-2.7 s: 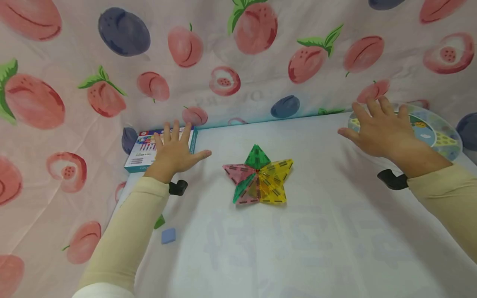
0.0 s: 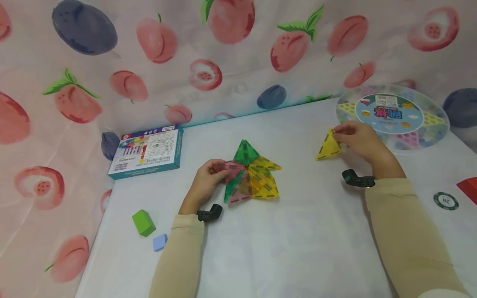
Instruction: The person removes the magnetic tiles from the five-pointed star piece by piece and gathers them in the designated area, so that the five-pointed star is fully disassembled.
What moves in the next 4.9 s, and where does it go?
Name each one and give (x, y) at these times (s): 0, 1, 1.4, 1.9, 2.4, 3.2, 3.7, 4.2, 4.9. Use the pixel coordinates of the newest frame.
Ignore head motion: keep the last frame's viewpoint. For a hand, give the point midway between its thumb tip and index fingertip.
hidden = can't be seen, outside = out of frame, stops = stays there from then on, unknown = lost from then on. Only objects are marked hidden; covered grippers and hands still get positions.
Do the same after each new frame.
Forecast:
small yellow triangle tile: (268, 164) (268, 164) (268, 164) (263, 161) (259, 160) (289, 149) (310, 140) stops
right hand: (333, 132) (329, 144) (316, 140) (273, 168) (269, 163) (291, 149) (316, 141) (290, 149) (267, 174)

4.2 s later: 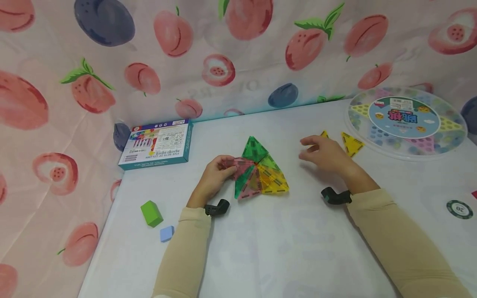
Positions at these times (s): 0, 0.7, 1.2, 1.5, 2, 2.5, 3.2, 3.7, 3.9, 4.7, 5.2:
small yellow triangle tile: (351, 145) (351, 145) (351, 145) (351, 145) (351, 145) (351, 145) (351, 145) (347, 141) (339, 141) stops
small yellow triangle tile: (324, 135) (324, 135) (324, 135) (324, 135) (324, 135) (324, 135) (324, 135) (328, 145) stops
yellow right-triangle tile: (275, 179) (276, 175) (279, 176) (305, 169) (345, 168) (367, 167) (370, 168) stops
right hand: (301, 149) (277, 172) (283, 171) (306, 166) (346, 165) (367, 162) (323, 150) (337, 148) (335, 146) (300, 158) (336, 139)

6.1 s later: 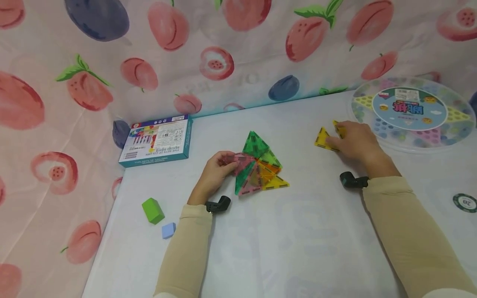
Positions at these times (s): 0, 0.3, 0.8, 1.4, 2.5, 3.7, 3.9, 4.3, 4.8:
yellow right-triangle tile: (274, 182) (274, 182) (274, 182) (271, 179) (328, 164) (336, 163) stops
left hand: (238, 160) (238, 160) (238, 160) (238, 160) (238, 160) (238, 160) (238, 160) (237, 160) (228, 166)
right hand: (331, 133) (331, 144) (310, 141) (276, 179) (324, 161) (328, 154) (317, 151) (287, 162) (273, 171)

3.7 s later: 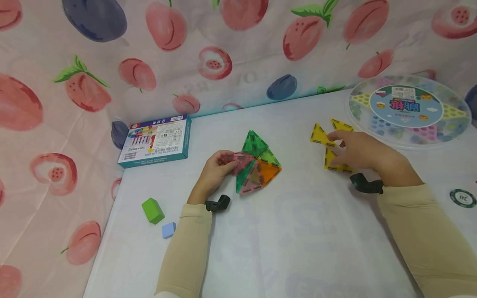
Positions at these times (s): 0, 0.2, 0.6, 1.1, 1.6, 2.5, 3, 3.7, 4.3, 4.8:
magnetic tile star assembly: (256, 163) (256, 163) (255, 163) (249, 165) (244, 172) (238, 168) stops
pink triangle tile: (253, 180) (253, 180) (253, 180) (255, 180) (267, 173) (258, 165) (266, 164) (284, 138) (286, 129) (288, 129)
green triangle tile: (244, 175) (244, 175) (244, 175) (245, 178) (260, 179) (254, 173) stops
pink triangle tile: hidden hidden hidden (236, 167) (240, 182) (235, 177) stops
left hand: (237, 159) (237, 159) (236, 159) (227, 165) (218, 160) stops
right hand: (326, 152) (316, 149) (286, 160) (272, 170) (267, 164) (259, 161) (268, 165) (289, 130) (291, 123) (264, 168)

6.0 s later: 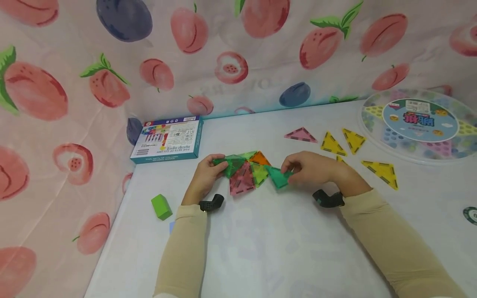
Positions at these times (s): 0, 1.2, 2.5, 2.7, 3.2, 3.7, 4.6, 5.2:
magnetic tile star assembly: (244, 171) (246, 170) (261, 171) (262, 171) (259, 174) hidden hidden (255, 175)
green triangle tile: (277, 177) (295, 149) (303, 148) stops
pink triangle tile: (243, 180) (243, 180) (274, 171) (275, 171) (275, 172) (287, 161) (316, 165) (316, 165)
left hand: (228, 160) (229, 160) (243, 162) (243, 160) (243, 165) unknown
right hand: (287, 177) (289, 156) (277, 164) (277, 163) (275, 165) (287, 159) (312, 142) (278, 184)

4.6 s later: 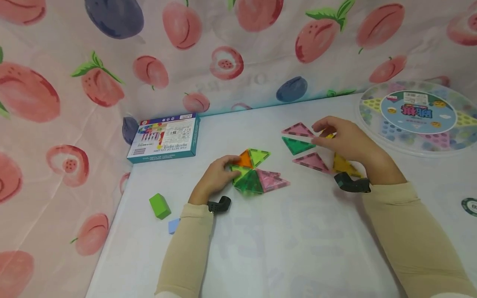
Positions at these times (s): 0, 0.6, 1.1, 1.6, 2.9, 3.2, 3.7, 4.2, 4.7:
pink triangle tile: (274, 183) (270, 183) (273, 185) (270, 183) (322, 176) (335, 186) (344, 187) (346, 187) (348, 186)
right hand: (310, 138) (276, 181) (273, 187) (271, 182) (324, 172) (337, 182) (353, 178) (300, 175) (260, 183)

